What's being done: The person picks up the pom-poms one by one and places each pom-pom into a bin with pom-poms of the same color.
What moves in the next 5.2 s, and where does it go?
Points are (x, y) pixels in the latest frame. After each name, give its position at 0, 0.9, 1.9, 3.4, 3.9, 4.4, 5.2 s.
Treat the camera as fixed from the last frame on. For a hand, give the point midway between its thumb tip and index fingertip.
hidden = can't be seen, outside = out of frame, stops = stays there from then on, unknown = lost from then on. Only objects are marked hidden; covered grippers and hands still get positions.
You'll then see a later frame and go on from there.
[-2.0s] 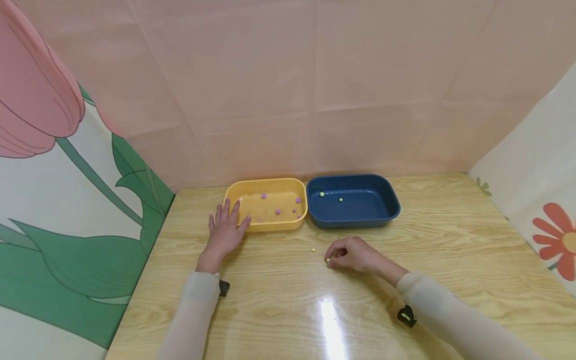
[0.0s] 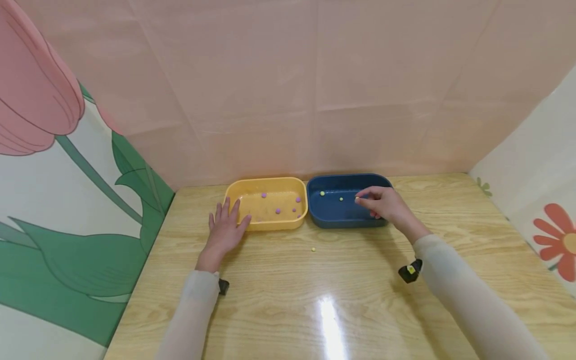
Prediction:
small yellow pom-pom: (357, 198) (359, 190) (338, 194) stops
right hand: (366, 199) (368, 191) (367, 187) (341, 227) (334, 235) (328, 241) (324, 251)

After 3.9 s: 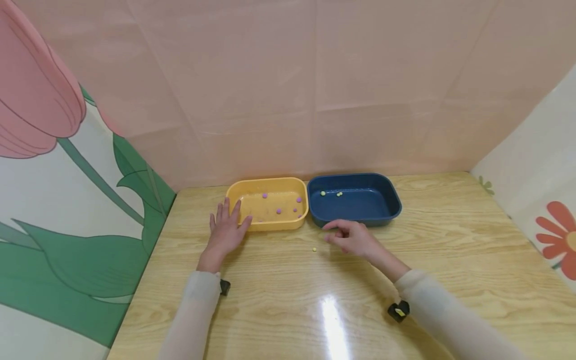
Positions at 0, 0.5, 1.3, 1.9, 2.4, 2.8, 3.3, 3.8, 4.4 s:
small yellow pom-pom: (314, 249) (314, 249) (314, 249) (316, 251) (316, 251) (316, 242) (325, 229) (343, 203) (354, 191)
right hand: (335, 235) (329, 241) (325, 251) (326, 254) (325, 254) (327, 246) (336, 232) (351, 205) (364, 191)

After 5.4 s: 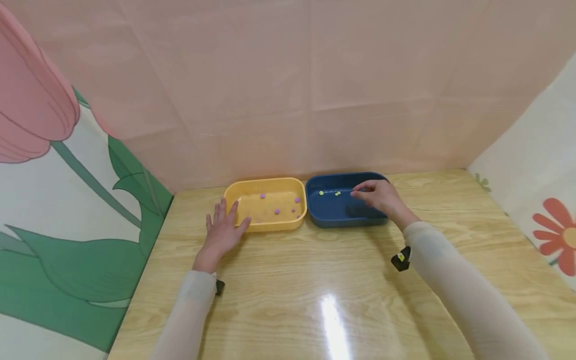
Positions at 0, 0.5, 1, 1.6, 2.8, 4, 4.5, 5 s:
right hand: (363, 192) (365, 191) (365, 191) (364, 191) (380, 192) (396, 201) (393, 205) (404, 222)

